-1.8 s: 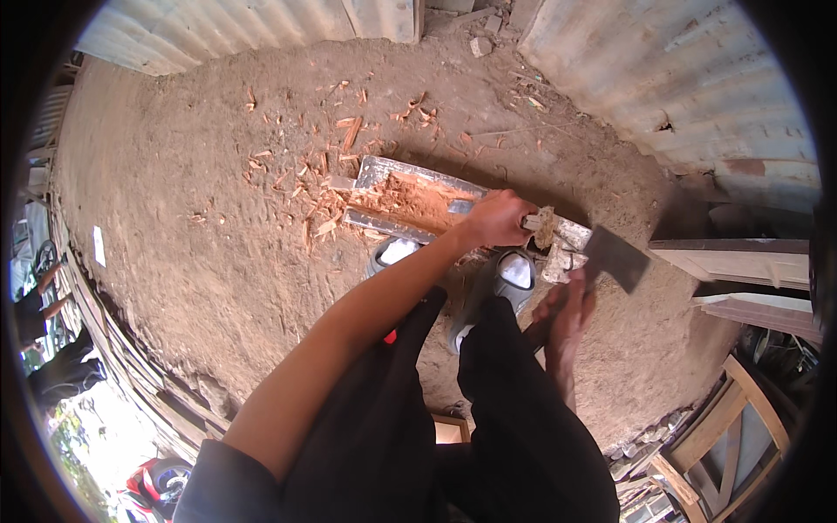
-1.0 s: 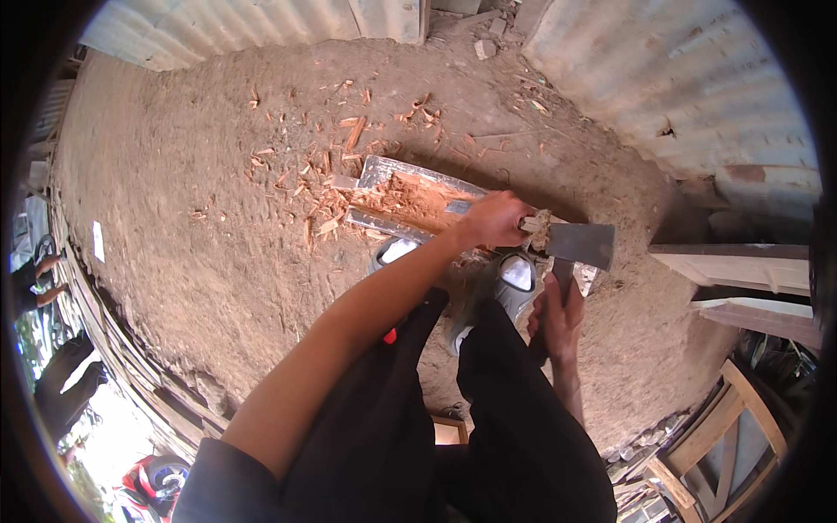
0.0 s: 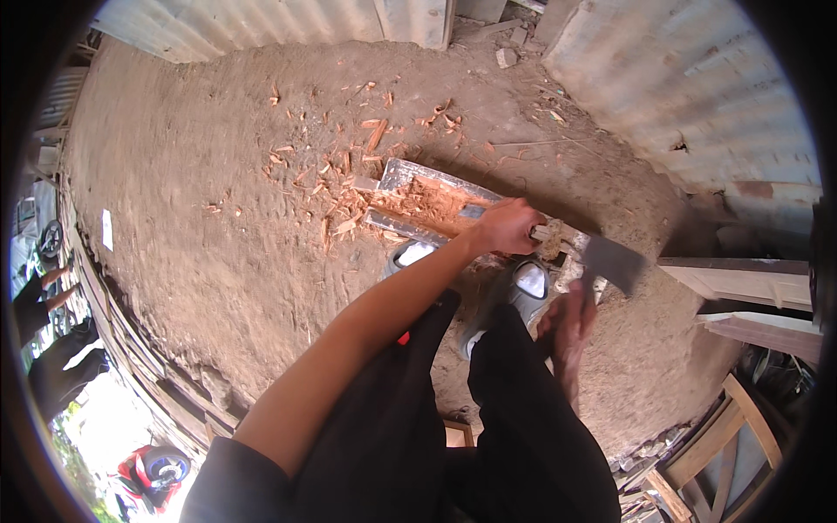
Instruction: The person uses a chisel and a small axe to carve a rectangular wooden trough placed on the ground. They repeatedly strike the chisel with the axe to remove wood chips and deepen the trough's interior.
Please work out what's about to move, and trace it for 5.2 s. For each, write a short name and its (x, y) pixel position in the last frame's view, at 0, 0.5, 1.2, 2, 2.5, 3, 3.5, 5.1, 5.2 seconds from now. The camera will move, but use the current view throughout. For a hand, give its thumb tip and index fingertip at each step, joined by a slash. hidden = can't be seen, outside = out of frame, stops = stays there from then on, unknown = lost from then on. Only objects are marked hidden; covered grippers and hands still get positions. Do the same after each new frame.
chisel with frayed wooden handle: (518, 226) (511, 225) (509, 222) (503, 225) (504, 247) (522, 248) (523, 246) stops
small axe with dark handle: (588, 282) (575, 282) (598, 280) (575, 283) (581, 286) (596, 298) (595, 313) (597, 299) (578, 294)
left hand: (528, 242)/(527, 230) (523, 242)/(527, 228) (523, 235)/(532, 219) (512, 238)/(518, 224) (511, 265)/(528, 250) (534, 265)/(537, 253) (531, 262)/(534, 248) stops
right hand: (584, 283)/(573, 282) (567, 285)/(558, 290) (589, 282)/(573, 290) (562, 281)/(549, 289) (579, 292)/(562, 295) (595, 304)/(579, 306) (579, 310)/(570, 313) (583, 303)/(575, 311) (566, 301)/(561, 313)

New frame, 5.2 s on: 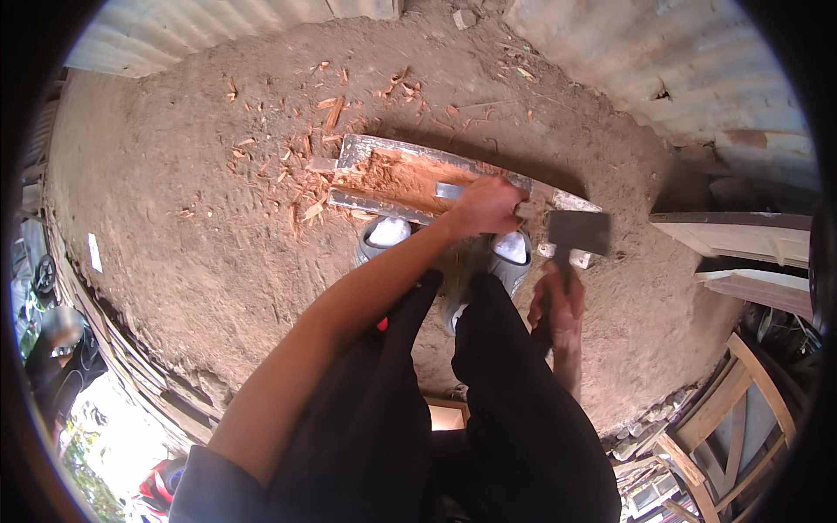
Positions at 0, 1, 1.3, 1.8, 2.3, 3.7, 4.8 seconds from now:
chisel with frayed wooden handle: (498, 204) (494, 190) (498, 195) (495, 193) (494, 188) (490, 190) (505, 236)
small axe with dark handle: (564, 258) (568, 257) (591, 254) (564, 238) (586, 240) (560, 238) (611, 257)
left hand: (507, 222)/(511, 206) (513, 205)/(517, 190) (513, 208)/(514, 194) (514, 204)/(518, 190) (514, 198)/(518, 185) (506, 202)/(510, 190) (519, 262)/(523, 245)
right hand: (551, 265)/(547, 279) (553, 262)/(550, 262) (579, 253)/(568, 255) (553, 243)/(547, 255) (579, 245)/(568, 253) (549, 243)/(538, 252) (618, 263)/(592, 265)

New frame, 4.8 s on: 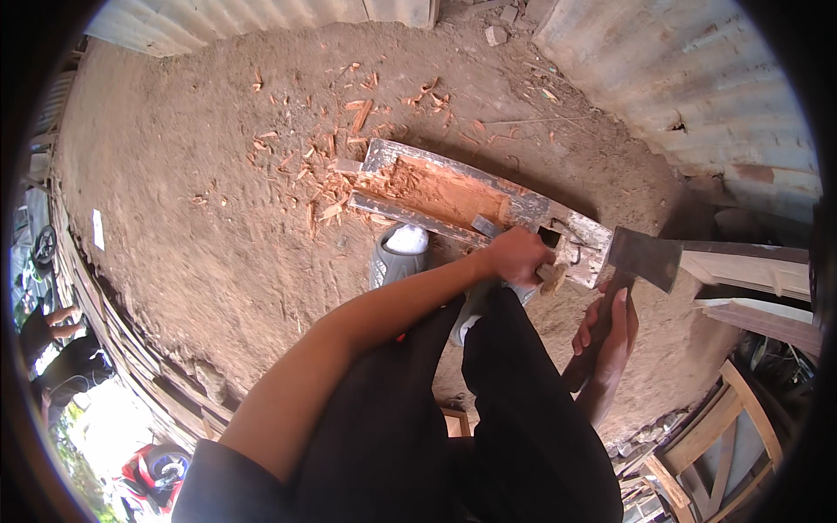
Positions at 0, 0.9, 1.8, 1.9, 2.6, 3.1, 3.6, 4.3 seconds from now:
chisel with frayed wooden handle: (519, 252) (531, 249) (531, 260) (534, 262) (522, 203) (524, 212) (514, 205) (518, 224)
small axe with dark handle: (621, 281) (620, 302) (612, 296) (611, 297) (607, 296) (603, 288) (598, 286) (574, 271)
left hand: (531, 279)/(536, 263) (545, 266)/(553, 252) (541, 286)/(564, 260) (544, 290)/(561, 271) (548, 224)/(545, 193) (551, 243)/(552, 208) (548, 228)/(534, 210) (544, 248)/(547, 226)
right hand: (628, 287)/(603, 287) (617, 308)/(602, 306) (608, 303)/(593, 303) (607, 305)/(593, 303) (603, 303)/(590, 301) (597, 298)/(585, 296) (591, 296)/(581, 294) (560, 290)/(573, 281)

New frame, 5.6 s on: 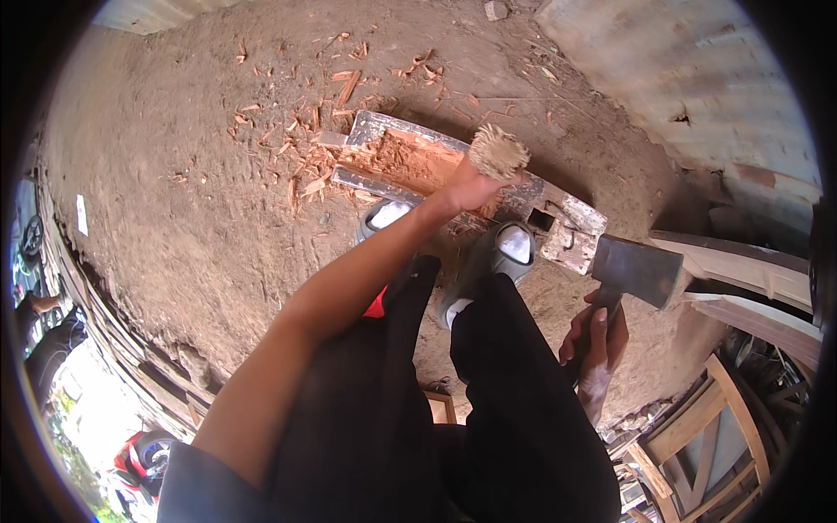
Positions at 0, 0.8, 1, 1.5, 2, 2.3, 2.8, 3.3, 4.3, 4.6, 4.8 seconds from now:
chisel with frayed wooden handle: (493, 165) (504, 193) (508, 215) (494, 261) (514, 243) (521, 237) (526, 236) (524, 229) stops
small axe with dark handle: (608, 297) (605, 244) (565, 267) (583, 305) (604, 295) (596, 295) (607, 295) (600, 297) (599, 289) (615, 294) (597, 284)
left hand: (525, 189)/(520, 167) (527, 219)/(530, 194) (519, 237)/(527, 211) (499, 287)/(513, 276) (523, 267)/(545, 251) (532, 261)/(550, 241) (539, 255)/(542, 243) (545, 251)/(543, 238) (541, 241)/(543, 229) (540, 241)/(543, 228) (538, 245)/(535, 233)
right hand: (608, 303)/(588, 298) (583, 257)/(593, 247) (559, 286)/(573, 274) (577, 311)/(566, 310) (606, 304)/(586, 302) (602, 303)/(580, 300) (613, 302)/(591, 298) (588, 295)/(580, 292) (588, 286)/(578, 290) (612, 288)/(596, 287) (594, 286)/(582, 291)

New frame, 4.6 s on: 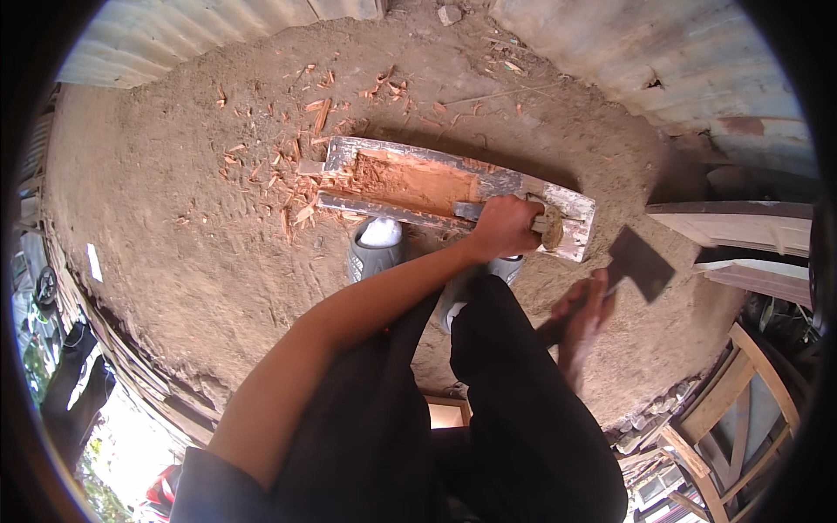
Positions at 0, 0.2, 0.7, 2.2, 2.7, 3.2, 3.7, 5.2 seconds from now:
small axe with dark handle: (611, 277) (590, 269) (575, 268) (588, 279) (596, 278) (586, 276) (598, 274) (590, 290)
right hand: (605, 272)/(591, 273) (586, 273)/(576, 279) (568, 272)/(558, 278) (581, 280)/(567, 281) (592, 283)/(578, 283) (573, 279)/(565, 277) (580, 277)/(580, 274) (588, 290)/(575, 288)

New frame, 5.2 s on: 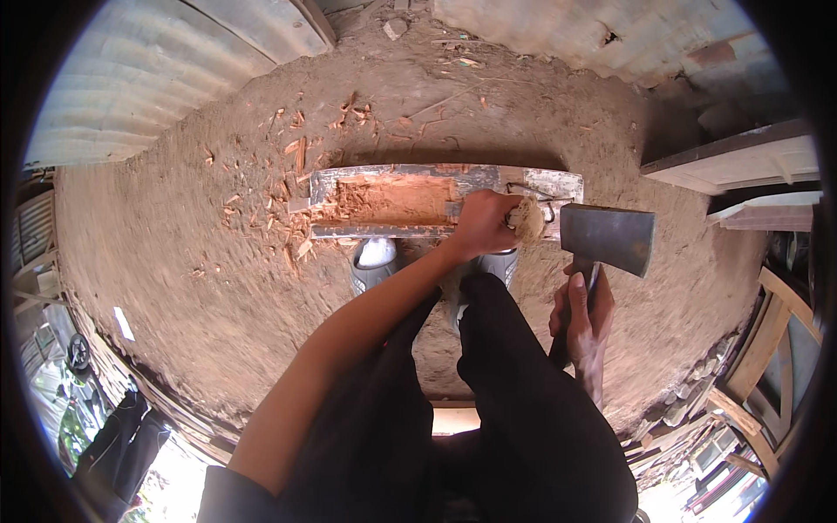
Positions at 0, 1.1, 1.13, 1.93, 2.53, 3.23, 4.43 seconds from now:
chisel with frayed wooden handle: (497, 216) (487, 211) (487, 211) (481, 214) (496, 220) (495, 220) (478, 214)
small axe with dark handle: (585, 269) (558, 258) (559, 258) (561, 255) (579, 270) (586, 254) (561, 248)
left hand: (517, 227)/(513, 214) (506, 220)/(505, 207) (506, 221)/(505, 208) (502, 232)/(500, 216) (521, 236)/(520, 219) (515, 231)/(511, 221) (499, 225)/(495, 213)
right hand: (580, 270)/(569, 270) (550, 260)/(547, 267) (554, 260)/(550, 266) (551, 260)/(549, 267) (567, 272)/(563, 270) (565, 255)/(565, 257) (548, 251)/(549, 256)

